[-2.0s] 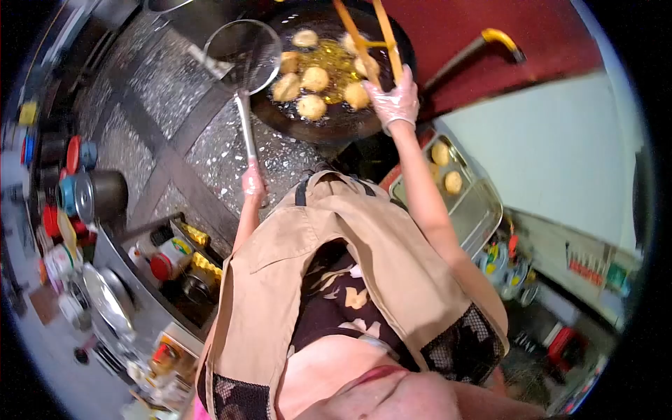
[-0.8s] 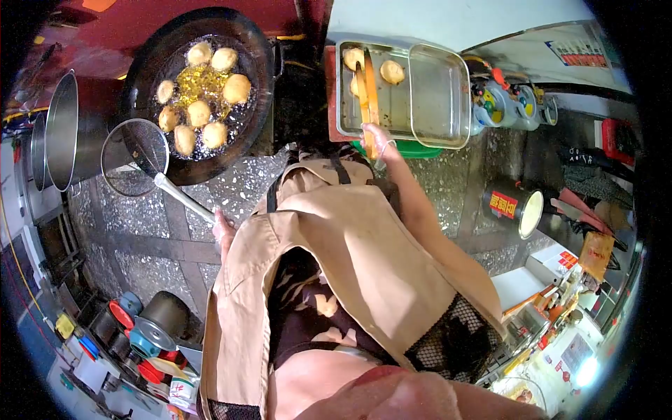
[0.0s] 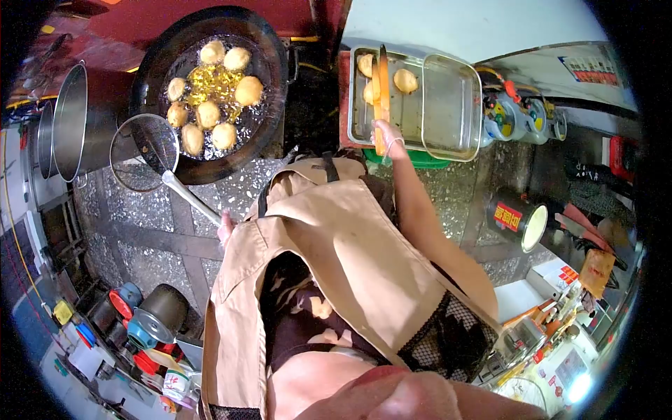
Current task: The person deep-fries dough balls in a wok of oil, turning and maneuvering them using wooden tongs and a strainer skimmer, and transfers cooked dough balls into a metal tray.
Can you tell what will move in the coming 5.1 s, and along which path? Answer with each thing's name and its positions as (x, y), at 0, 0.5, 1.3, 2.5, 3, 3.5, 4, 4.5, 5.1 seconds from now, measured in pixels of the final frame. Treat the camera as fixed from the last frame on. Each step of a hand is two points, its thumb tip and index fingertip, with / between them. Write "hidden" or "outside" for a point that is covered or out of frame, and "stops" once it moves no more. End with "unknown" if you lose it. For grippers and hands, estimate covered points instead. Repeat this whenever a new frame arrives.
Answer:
wooden tongs: (381, 97) (387, 97) (387, 124) (395, 138) (385, 126) (387, 121) (381, 116) (377, 124) (380, 118)
right hand: (374, 121)/(372, 125) (377, 120)/(377, 124) (388, 143)/(382, 148) (398, 159)/(396, 173) (383, 149)/(391, 158) (385, 138)/(386, 138) (376, 140)/(383, 150) (374, 149)/(402, 140) (376, 143)/(390, 148)

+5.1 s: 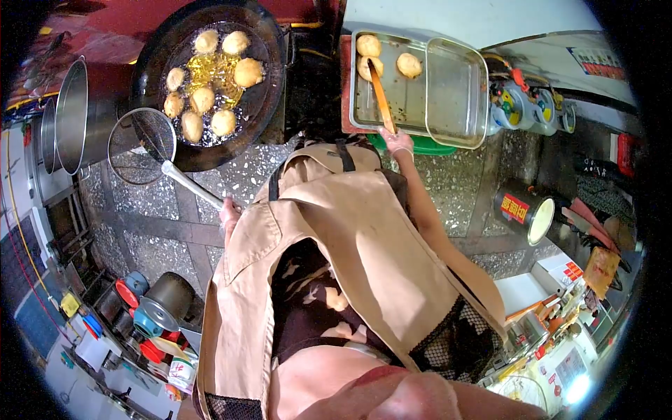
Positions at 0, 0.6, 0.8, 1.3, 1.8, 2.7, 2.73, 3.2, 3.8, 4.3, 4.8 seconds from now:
wooden tongs: (382, 103) (377, 95) (331, 81) (252, 83) (251, 86) (255, 90) (257, 92) (261, 93) stops
golden fried dough ball: (370, 68) (349, 58) (276, 55) (240, 95) (244, 106) (241, 103) (240, 103) (242, 103) stops
right hand: (378, 128)/(393, 133) (382, 131)/(387, 135) (355, 114)/(359, 109) (283, 76)/(271, 52) (287, 85)/(276, 54) (286, 94)/(284, 66) (286, 94)/(284, 66) (288, 91)/(288, 68) (292, 89)/(288, 65) (291, 84)/(288, 66) (296, 83)/(290, 66)

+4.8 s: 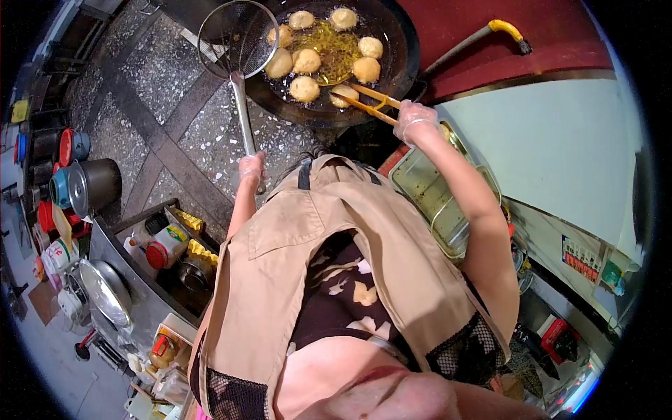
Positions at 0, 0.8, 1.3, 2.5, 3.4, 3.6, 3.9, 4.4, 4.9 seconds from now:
wooden tongs: (375, 105) (370, 104) (367, 106) (338, 102) (348, 107) stops
golden fried dough ball: (343, 96) (337, 95) (335, 96) (305, 97) (318, 98) stops
right hand: (405, 124)/(409, 109) (397, 124)/(403, 112) (394, 128)/(401, 114) (366, 124)/(371, 116) (376, 129)/(379, 121) (375, 130)/(379, 122) (375, 132)/(380, 123) (376, 130)/(381, 120) (379, 132)/(386, 122)

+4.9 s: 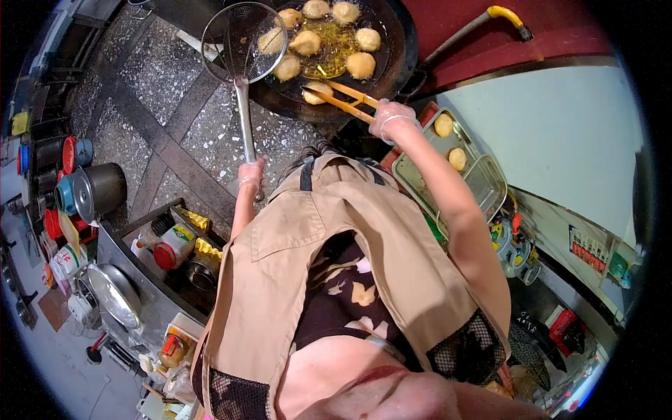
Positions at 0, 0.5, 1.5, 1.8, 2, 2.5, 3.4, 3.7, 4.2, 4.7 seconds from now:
wooden tongs: (350, 101) (350, 102) (351, 103) (351, 102) (351, 102) (345, 101) (335, 99) (334, 98) (363, 99) (367, 98)
golden fried dough ball: (317, 92) (316, 91) (318, 92) (318, 92) (318, 91) (313, 90) (303, 89) (301, 89) (330, 90) (336, 87)

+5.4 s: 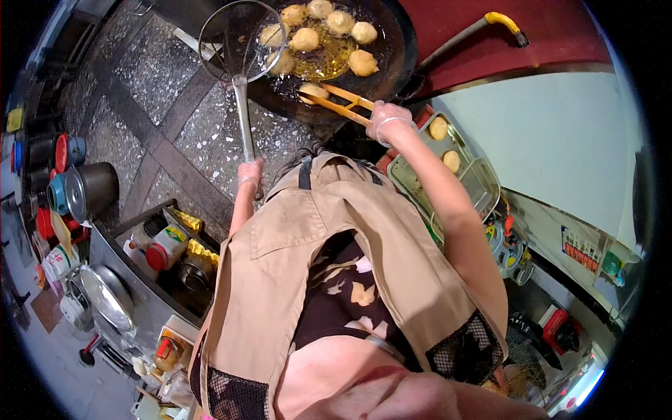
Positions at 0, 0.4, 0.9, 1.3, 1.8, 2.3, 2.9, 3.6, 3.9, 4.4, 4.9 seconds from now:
left hand: (262, 158)/(261, 170) (261, 157)/(259, 170) (262, 157)/(260, 170) (262, 157)/(259, 170) (262, 157)/(261, 169) (263, 156)/(262, 169) (263, 157)/(262, 169) (267, 156)/(264, 170) (273, 149)/(271, 164) (276, 145)/(275, 161) (280, 144)/(279, 160)

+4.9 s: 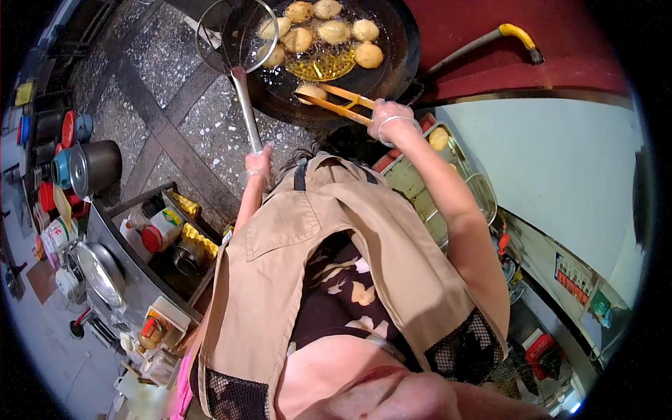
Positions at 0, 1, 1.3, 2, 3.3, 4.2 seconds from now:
wooden tongs: (344, 103) (335, 114) (343, 121) (348, 114) (347, 106) (349, 118)
wire strainer skimmer with metal handle: (237, 63) (274, 87) (297, 117) (306, 123) (276, 89) (263, 93)
golden fried dough ball: (311, 93) hidden hidden hidden (311, 101) (319, 109)
left hand: (271, 144)/(269, 160) (321, 155)/(316, 167) (345, 166)/(341, 172) (359, 169)/(356, 178) (312, 167)/(310, 181) (282, 174)/(278, 186)
right hand: (379, 124)/(383, 113) (373, 134)/(381, 112) (379, 137)/(386, 116) (381, 123)/(389, 109) (386, 121)/(391, 106) (367, 149)/(381, 135)

